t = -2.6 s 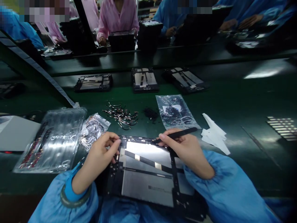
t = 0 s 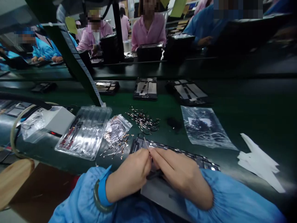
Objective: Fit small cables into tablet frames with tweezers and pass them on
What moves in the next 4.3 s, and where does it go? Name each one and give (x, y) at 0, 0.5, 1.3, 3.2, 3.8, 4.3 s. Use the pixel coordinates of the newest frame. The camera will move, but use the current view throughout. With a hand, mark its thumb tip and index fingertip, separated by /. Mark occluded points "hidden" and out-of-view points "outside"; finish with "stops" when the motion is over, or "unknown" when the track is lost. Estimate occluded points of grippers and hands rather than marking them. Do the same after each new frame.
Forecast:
black tweezers: hidden (173, 166) (162, 169) (172, 167) hidden hidden
thin black cable: (147, 146) (146, 147) hidden (175, 150) (176, 149) (185, 157)
left hand: (150, 158)/(151, 167) (152, 154)/(162, 156) (163, 163)/(159, 165) (97, 127)/(94, 122) (160, 156)/(175, 155) (169, 161)/(177, 156)
right hand: (157, 160)/(150, 151) (166, 155)/(163, 157) (150, 156)/(146, 158) (186, 163)/(174, 153) (186, 162)/(176, 154) (204, 172)/(188, 162)

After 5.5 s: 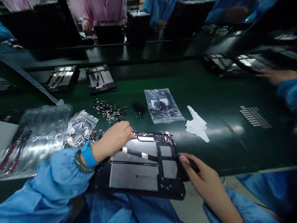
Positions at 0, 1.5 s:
black tablet frame with silver plate: (138, 165) (130, 160)
thin black cable: (146, 139) (140, 133)
left hand: (136, 137)/(129, 135) (122, 135)/(134, 132)
right hand: (182, 158)/(177, 158) (153, 138)/(145, 136)

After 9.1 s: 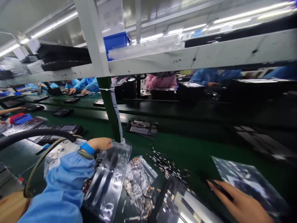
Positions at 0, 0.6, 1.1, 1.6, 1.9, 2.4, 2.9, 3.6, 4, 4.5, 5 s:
black tweezers: (222, 190) (239, 196) outside outside outside outside outside outside outside outside outside
thin black cable: hidden hidden hidden hidden (94, 169) (96, 166) (142, 177) (266, 207) (279, 221) outside outside
left hand: (113, 147)/(113, 146) (162, 160)/(161, 155) (139, 180)/(137, 179) (95, 180)/(91, 175) (95, 176)/(93, 176) (93, 169)/(91, 171) unknown
right hand: (212, 185)/(208, 184) (233, 194)/(223, 189) outside/(238, 215) unknown

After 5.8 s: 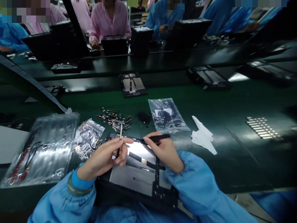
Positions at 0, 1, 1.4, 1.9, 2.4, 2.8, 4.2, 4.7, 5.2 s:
black tweezers: (155, 138) (145, 170) (153, 142) (150, 134) (170, 133) (131, 174) (140, 157) hidden hidden
thin black cable: (121, 135) (128, 145) (132, 145) (129, 148) (144, 141) (123, 149) (142, 143) (142, 142) (145, 146)
left hand: (123, 141)/(133, 141) (132, 146)/(139, 141) (143, 158)/(147, 163) (144, 170)/(142, 172) (138, 166)/(136, 170) (124, 153)/(123, 150) unknown
right hand: (145, 138)/(145, 139) (146, 157)/(140, 155) (135, 141)/(133, 139) (131, 140)/(129, 132) (144, 131)/(143, 128) (130, 159)/(122, 154) (148, 151)/(142, 144) (145, 150)/(141, 145) (156, 156)/(147, 150)

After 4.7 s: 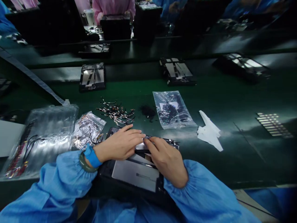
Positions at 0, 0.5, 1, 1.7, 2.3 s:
black tweezers: hidden hidden hidden (198, 175) (176, 164)
thin black cable: (146, 138) (149, 142) (150, 142) (153, 142) (155, 138)
left hand: (135, 146)/(144, 142) (133, 143)/(146, 140) (132, 144)/(145, 141) (140, 140)/(144, 135) (128, 137)/(146, 133)
right hand: (149, 146)/(145, 141) (161, 152)/(151, 146) (160, 151)/(152, 145) (190, 164)/(182, 154) (172, 152)/(173, 140)

